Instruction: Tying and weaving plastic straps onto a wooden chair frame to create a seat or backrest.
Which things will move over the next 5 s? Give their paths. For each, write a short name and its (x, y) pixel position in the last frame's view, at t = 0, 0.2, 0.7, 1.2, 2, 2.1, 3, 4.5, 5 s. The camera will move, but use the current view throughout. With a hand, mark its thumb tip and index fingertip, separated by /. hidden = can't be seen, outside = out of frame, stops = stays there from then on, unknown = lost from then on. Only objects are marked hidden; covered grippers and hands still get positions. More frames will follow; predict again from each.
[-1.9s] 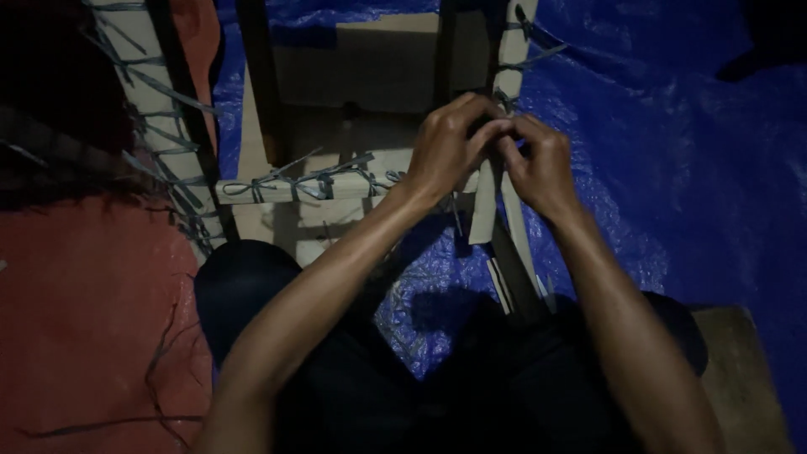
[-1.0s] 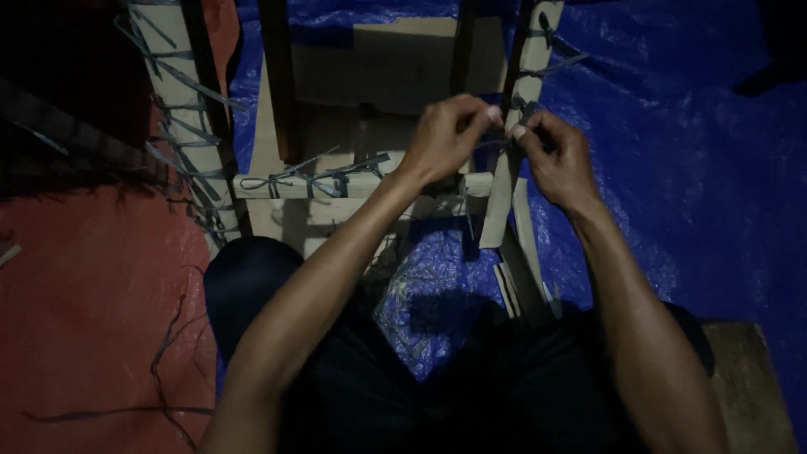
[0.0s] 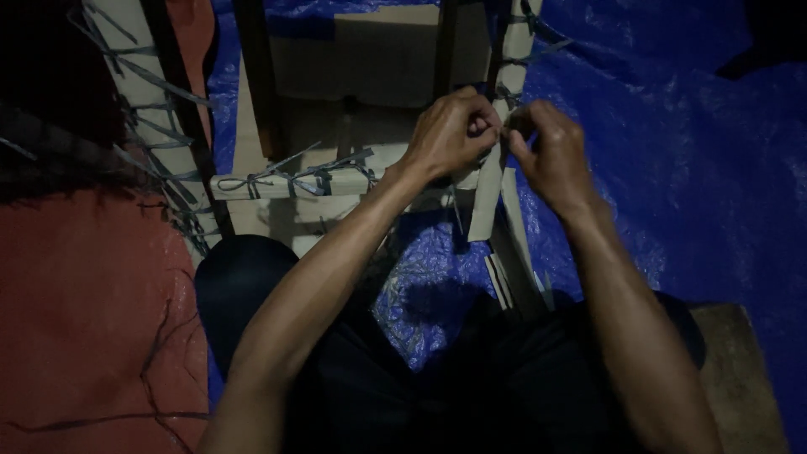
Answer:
gray plastic strap: hidden hidden hidden hidden hidden hidden hidden (432, 240) (477, 218)
left hand: (493, 132)/(491, 129) (493, 129)/(490, 126) (497, 120)/(508, 119) (498, 124)/(496, 117) (467, 113)/(472, 98) (458, 113)/(465, 95) (387, 240)/(382, 232) (431, 239)/(432, 229) (408, 243)/(409, 235)
right hand: (511, 132)/(514, 125) (505, 128)/(512, 121) (510, 121)/(518, 120) (514, 126)/(517, 122) (527, 130)/(530, 119) (540, 119)/(544, 106) (554, 113)/(551, 110) (435, 235)/(442, 242) (488, 186)/(492, 197)

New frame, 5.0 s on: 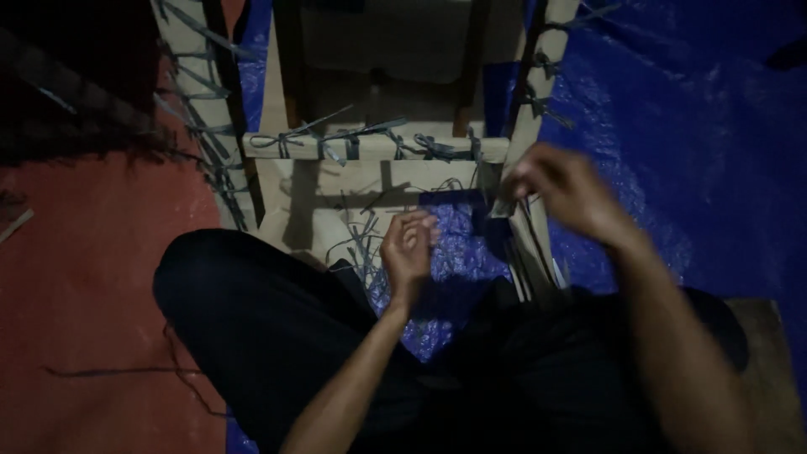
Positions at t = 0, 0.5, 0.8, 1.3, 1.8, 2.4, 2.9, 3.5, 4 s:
gray plastic strap: (502, 202) (553, 160) (565, 127) (561, 128) (511, 121) (503, 123) (508, 108) (544, 148) hidden
left hand: (427, 225)/(428, 217) (452, 251)/(449, 250) (470, 151)/(470, 157) (502, 119)/(509, 91) (501, 120)/(507, 116) (496, 121)/(480, 131) (480, 99)/(478, 114) (496, 132)/(477, 141) (525, 155)/(531, 144)
right hand: (516, 169)/(519, 182) (598, 122)/(595, 135) (580, 117)/(582, 125) (555, 136)/(536, 114) (550, 137)/(537, 125) (543, 134)/(541, 140) (575, 134)/(573, 145) (560, 156)/(564, 179) (534, 159)/(533, 174)

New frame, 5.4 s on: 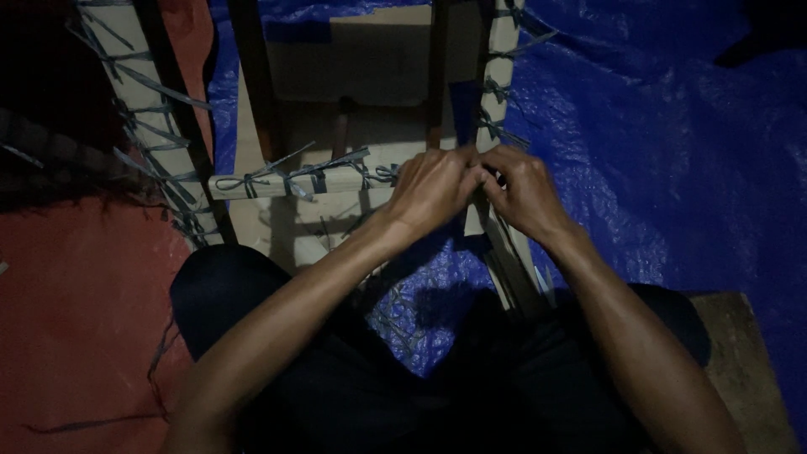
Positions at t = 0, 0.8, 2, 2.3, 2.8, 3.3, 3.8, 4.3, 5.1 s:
gray plastic strap: hidden (476, 161) (478, 160) (482, 158) (483, 163) (494, 156) (483, 147) (483, 156) (500, 131)
left hand: (478, 172)/(470, 177) (466, 159)/(468, 154) (462, 145)/(460, 144) (454, 133)/(454, 132) (455, 113)/(454, 129) (484, 156)/(483, 153) (484, 158)/(472, 157) (471, 164)/(464, 165) (483, 148)/(487, 142)
right hand: (484, 170)/(477, 169) (487, 165)/(478, 164) (494, 166)/(496, 167) (498, 172)/(502, 175) (504, 176)/(506, 180) (508, 157)/(510, 161) (484, 158)/(484, 157) (493, 153)/(483, 149) (488, 148)/(482, 158)

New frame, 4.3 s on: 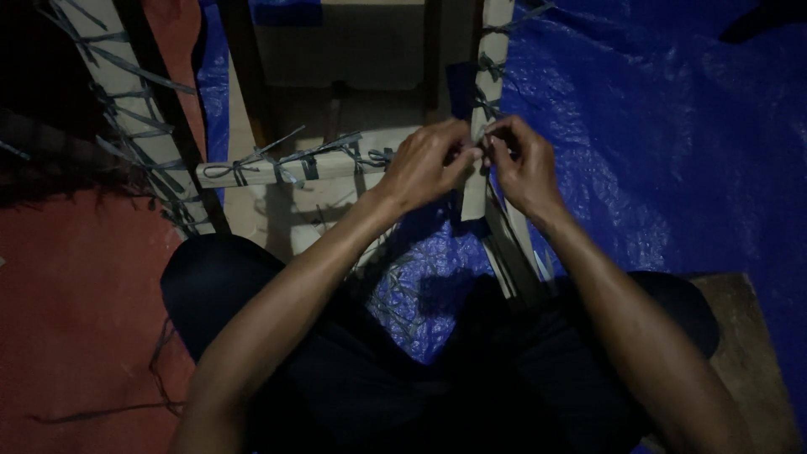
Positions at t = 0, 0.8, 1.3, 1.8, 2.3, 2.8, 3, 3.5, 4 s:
gray plastic strap: (484, 144) (502, 117) (502, 127) (486, 136) (483, 136) stops
left hand: (472, 151)/(465, 153) (484, 135)/(488, 128) (476, 144)/(480, 134) (478, 142)/(475, 137) (475, 139)/(474, 133) (477, 140)/(475, 135) (478, 140)/(476, 135) (478, 139)/(476, 133) (455, 126)/(460, 96)

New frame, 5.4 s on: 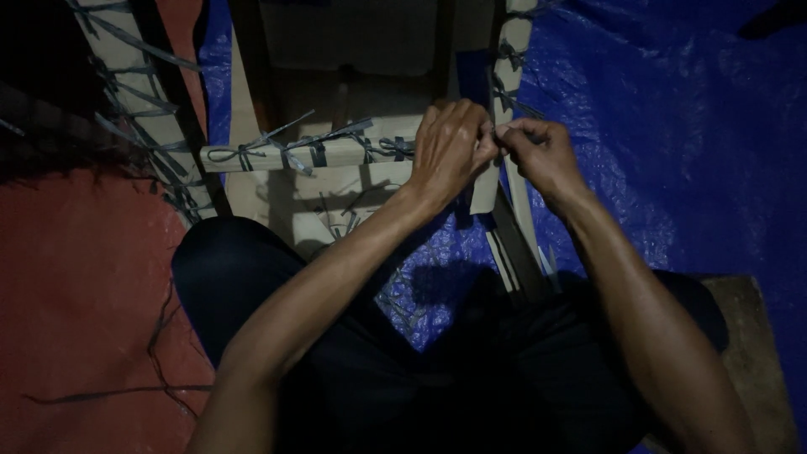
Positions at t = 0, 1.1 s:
gray plastic strap: (496, 132) (490, 115)

